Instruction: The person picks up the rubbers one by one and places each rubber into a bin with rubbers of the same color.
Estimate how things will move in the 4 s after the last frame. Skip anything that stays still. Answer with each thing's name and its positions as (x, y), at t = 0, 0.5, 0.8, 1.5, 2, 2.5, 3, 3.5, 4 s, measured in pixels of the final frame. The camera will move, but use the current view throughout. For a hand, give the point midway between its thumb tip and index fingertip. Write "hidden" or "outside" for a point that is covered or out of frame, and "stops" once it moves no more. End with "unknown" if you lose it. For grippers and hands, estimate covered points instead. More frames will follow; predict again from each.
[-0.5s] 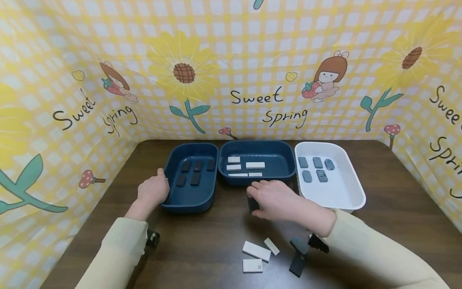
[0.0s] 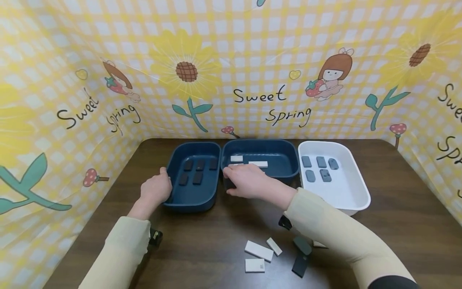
black rectangular rubber: (229, 183) (205, 176) hidden hidden hidden (210, 178) stops
right hand: (218, 185) (196, 177) (197, 175) (198, 175) (195, 173) (220, 175) (256, 214) (263, 248) (263, 248)

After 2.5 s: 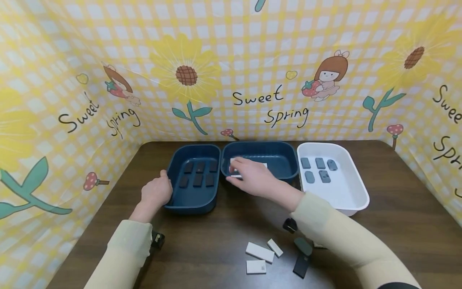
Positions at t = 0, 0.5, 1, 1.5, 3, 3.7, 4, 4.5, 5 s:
small white rubber: (275, 248) (275, 248) (275, 248) (276, 248) (270, 176) (253, 158) stops
left hand: (160, 175) (160, 175) (160, 175) (160, 175) (211, 172) (225, 177) stops
right hand: (221, 177) (256, 215) (264, 249) (264, 249) (259, 179) (246, 157) (247, 158) (245, 159) (248, 151)

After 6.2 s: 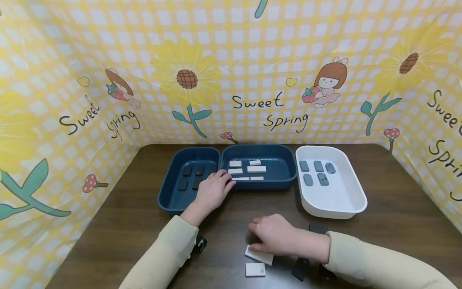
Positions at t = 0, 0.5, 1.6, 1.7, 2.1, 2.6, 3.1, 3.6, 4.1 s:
long white rubber: (259, 255) (259, 255) (259, 244) (260, 237) (264, 199) (273, 164) (272, 173) hidden hidden
right hand: (243, 240) (242, 251) (245, 240) (247, 234) (254, 198) (262, 165) (263, 173) stops

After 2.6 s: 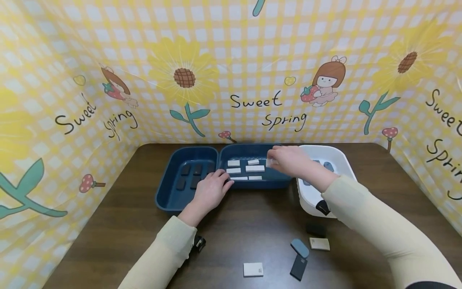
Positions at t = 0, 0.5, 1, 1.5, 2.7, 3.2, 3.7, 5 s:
long white rubber: (271, 164) (270, 172) hidden hidden (278, 178) stops
white rubber with logo: (253, 270) (253, 270) (253, 270) (253, 270) (253, 270) (252, 269) (251, 271) (268, 174)
right hand: (260, 164) (261, 172) (262, 176) (262, 175) (241, 238) (238, 266) (239, 269) (259, 176)

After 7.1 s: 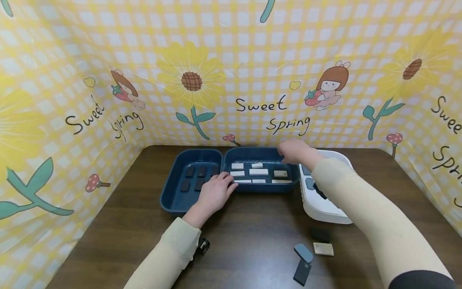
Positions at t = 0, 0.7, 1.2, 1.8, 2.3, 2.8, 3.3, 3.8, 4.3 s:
white rubber with logo: (323, 249) (323, 249) (323, 249) (323, 249) (325, 248) (324, 248) (325, 243) (303, 191) (282, 164)
right hand: (273, 159) (281, 193) (304, 235) (320, 253) (318, 248) (317, 249) (318, 244) (296, 195) (275, 167)

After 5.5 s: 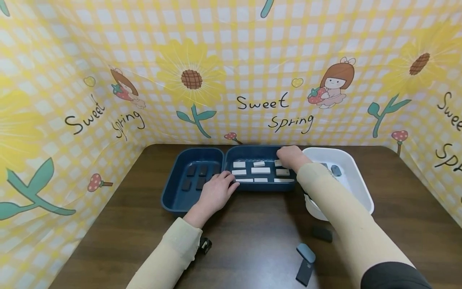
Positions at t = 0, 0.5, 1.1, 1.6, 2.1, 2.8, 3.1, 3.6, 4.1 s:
grey-blue oval rubber: (306, 253) (306, 253) (306, 253) (306, 253) (306, 253) (306, 254) (306, 254) (307, 251) (317, 229)
right hand: (274, 160) (274, 161) (275, 154) (289, 174) (293, 218) (294, 254) (294, 252) (294, 251) (303, 229)

